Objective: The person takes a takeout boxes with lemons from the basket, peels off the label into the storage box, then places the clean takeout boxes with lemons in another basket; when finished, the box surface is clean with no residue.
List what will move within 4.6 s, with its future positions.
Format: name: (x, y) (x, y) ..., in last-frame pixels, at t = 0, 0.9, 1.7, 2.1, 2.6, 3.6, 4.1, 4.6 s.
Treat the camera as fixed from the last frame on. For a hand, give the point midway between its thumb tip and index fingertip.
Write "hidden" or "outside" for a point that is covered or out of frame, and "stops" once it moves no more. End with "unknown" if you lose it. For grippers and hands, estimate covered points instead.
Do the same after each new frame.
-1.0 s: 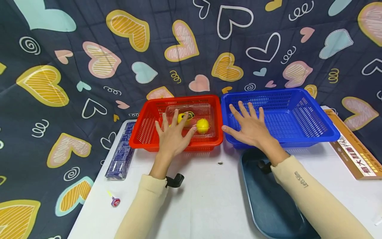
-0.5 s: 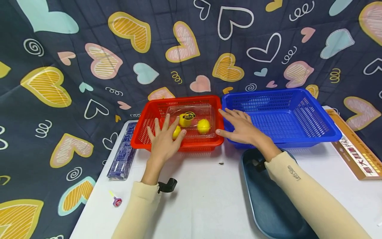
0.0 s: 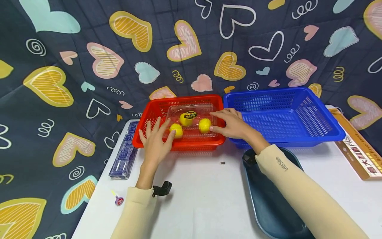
clear plastic takeout box with lemons: (191, 121) (191, 121) (187, 120) (184, 120) stops
round black and gold label: (190, 115) (190, 115) (185, 115) (183, 115) stops
left hand: (169, 125) (149, 133) (146, 140) stops
right hand: (208, 121) (204, 121) (201, 119) (198, 117) (197, 116) (195, 115) stops

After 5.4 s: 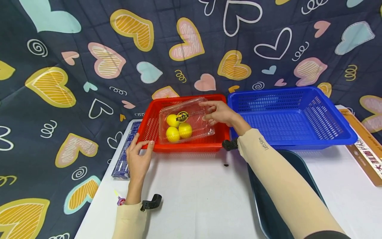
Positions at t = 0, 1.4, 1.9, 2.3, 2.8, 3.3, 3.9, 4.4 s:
clear plastic takeout box with lemons: (186, 121) (190, 115) (207, 115) (216, 121) (215, 132) (214, 150) (217, 172) (214, 183)
round black and gold label: (182, 117) (186, 110) (206, 111) (214, 116) (213, 129) (211, 148) (211, 171) (208, 181)
right hand: (198, 111) (209, 105) (231, 109) (242, 115) (244, 126) (244, 145) (242, 167) (236, 176)

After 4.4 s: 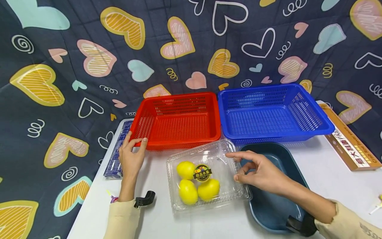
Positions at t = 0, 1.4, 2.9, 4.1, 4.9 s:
clear plastic takeout box with lemons: (207, 175) (199, 178) stops
left hand: (142, 140) (142, 140) (179, 169) (183, 176) (183, 176)
right hand: (228, 167) (224, 174) (208, 158) (193, 169) (195, 170)

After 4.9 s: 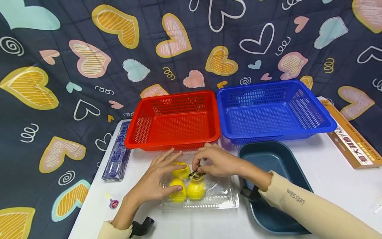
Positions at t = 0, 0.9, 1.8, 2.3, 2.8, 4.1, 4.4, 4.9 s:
round black and gold label: (196, 175) (198, 167) (248, 159) (255, 166) (255, 171) stops
right hand: (194, 172) (193, 163) (242, 156) (248, 162) (249, 167) (260, 152) (278, 135) (312, 115)

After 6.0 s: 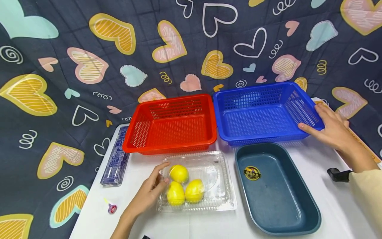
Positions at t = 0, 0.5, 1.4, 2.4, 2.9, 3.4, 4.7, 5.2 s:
clear plastic takeout box with lemons: (196, 181) (197, 182) (189, 184) (212, 134) (223, 114) (242, 103) (256, 103) (256, 104)
left hand: (167, 172) (166, 173) (159, 171) (173, 125) (188, 107) (210, 96) (235, 95) (237, 96)

